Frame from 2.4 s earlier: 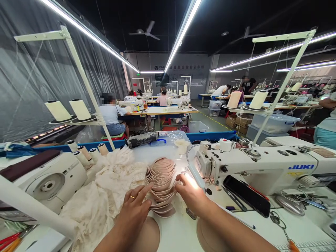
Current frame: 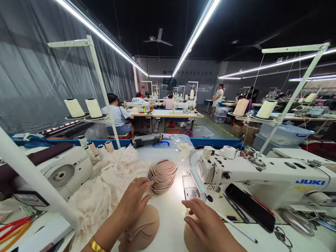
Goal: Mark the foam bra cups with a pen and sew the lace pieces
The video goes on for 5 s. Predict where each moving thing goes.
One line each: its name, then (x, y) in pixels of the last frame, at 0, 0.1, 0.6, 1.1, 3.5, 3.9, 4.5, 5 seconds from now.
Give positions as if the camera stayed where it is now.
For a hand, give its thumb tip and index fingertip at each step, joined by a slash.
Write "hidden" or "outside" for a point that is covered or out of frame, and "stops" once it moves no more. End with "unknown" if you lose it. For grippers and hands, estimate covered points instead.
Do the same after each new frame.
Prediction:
stack of beige foam bra cups: (191, 238) (191, 238) (191, 238) (191, 238) hidden outside outside outside
white marking pen with purple end: (236, 228) (236, 228) (236, 228) (236, 228) hidden outside outside outside
left hand: (146, 192)/(154, 183) (147, 192)/(155, 178) (153, 192)/(162, 182) (150, 191)/(161, 186) unknown
right hand: (191, 216)/(181, 204) (181, 203)/(173, 192) (178, 185)/(175, 188) (177, 193)/(172, 199) unknown

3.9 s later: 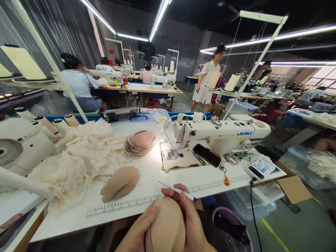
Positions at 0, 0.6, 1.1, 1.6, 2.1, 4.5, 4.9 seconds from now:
stack of beige foam bra cups: (165, 226) (167, 220) (170, 214) (167, 207) (163, 197) hidden (161, 200)
white marking pen with purple end: (178, 191) (183, 180) (189, 174) (188, 178) (181, 183) (192, 161) (192, 163)
left hand: (155, 205)/(163, 197) (151, 213)/(160, 196) (155, 199)/(165, 193) (153, 195)/(162, 188) (150, 189)/(155, 180) unknown
right hand: (183, 193)/(177, 190) (186, 187)/(179, 185) (189, 187)/(185, 184) (183, 197)/(181, 190) (171, 204)/(174, 202) (192, 171)/(191, 186) (192, 174)/(190, 187)

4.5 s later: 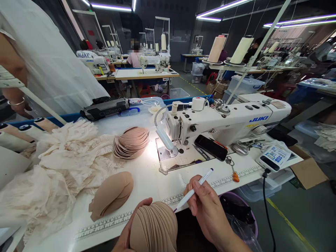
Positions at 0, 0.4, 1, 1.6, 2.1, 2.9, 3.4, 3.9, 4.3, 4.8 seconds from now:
stack of beige foam bra cups: hidden (154, 229) (154, 232) (155, 234) (156, 237) stops
white marking pen with purple end: (193, 190) (195, 191) (191, 196) (194, 197) (190, 199) (191, 201) (190, 206) (190, 205) (188, 206) (186, 208)
right hand: (194, 179)/(193, 196) (194, 182)/(193, 198) (189, 189)/(185, 204) (192, 190)/(188, 204) (188, 191)/(182, 204) (189, 196)/(185, 210) (188, 199)/(181, 213) (189, 199)/(183, 212) (187, 201)/(179, 214) (184, 203)/(176, 216)

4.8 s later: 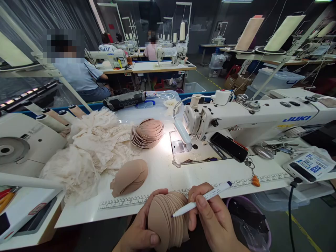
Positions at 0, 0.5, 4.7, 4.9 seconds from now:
stack of beige foam bra cups: (169, 220) (168, 219) hidden (156, 212)
white marking pen with purple end: (202, 200) (201, 202) (192, 184) (197, 183)
right hand: (201, 195)/(191, 205) (201, 198)/(190, 207) (190, 176)/(188, 189) (193, 175)/(191, 188)

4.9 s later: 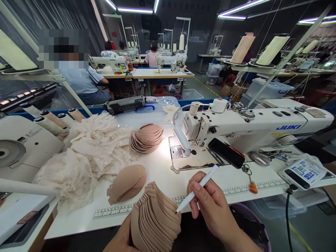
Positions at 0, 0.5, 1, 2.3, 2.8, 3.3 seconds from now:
white marking pen with purple end: (197, 189) (199, 193) (196, 198) (191, 204) (189, 206) (188, 211)
right hand: (193, 181)/(190, 195) (192, 186)/(191, 200) (189, 194)/(186, 208) (184, 200)/(181, 216) (181, 204)/(178, 218) (180, 210)/(178, 223)

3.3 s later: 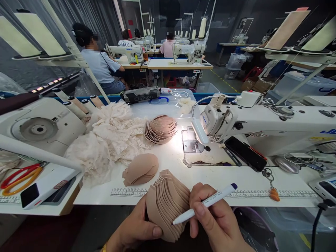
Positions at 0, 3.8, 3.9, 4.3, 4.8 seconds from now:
stack of beige foam bra cups: (168, 206) (140, 108) stops
stack of beige foam bra cups: (141, 169) (159, 196) (159, 207) (182, 223) (190, 229)
white marking pen with purple end: (205, 204) hidden (187, 187) (199, 195) (207, 189)
left hand: (160, 235)/(173, 191) (174, 212)/(169, 171) (151, 202)/(164, 176) (167, 212)/(178, 187) (173, 206)/(184, 189)

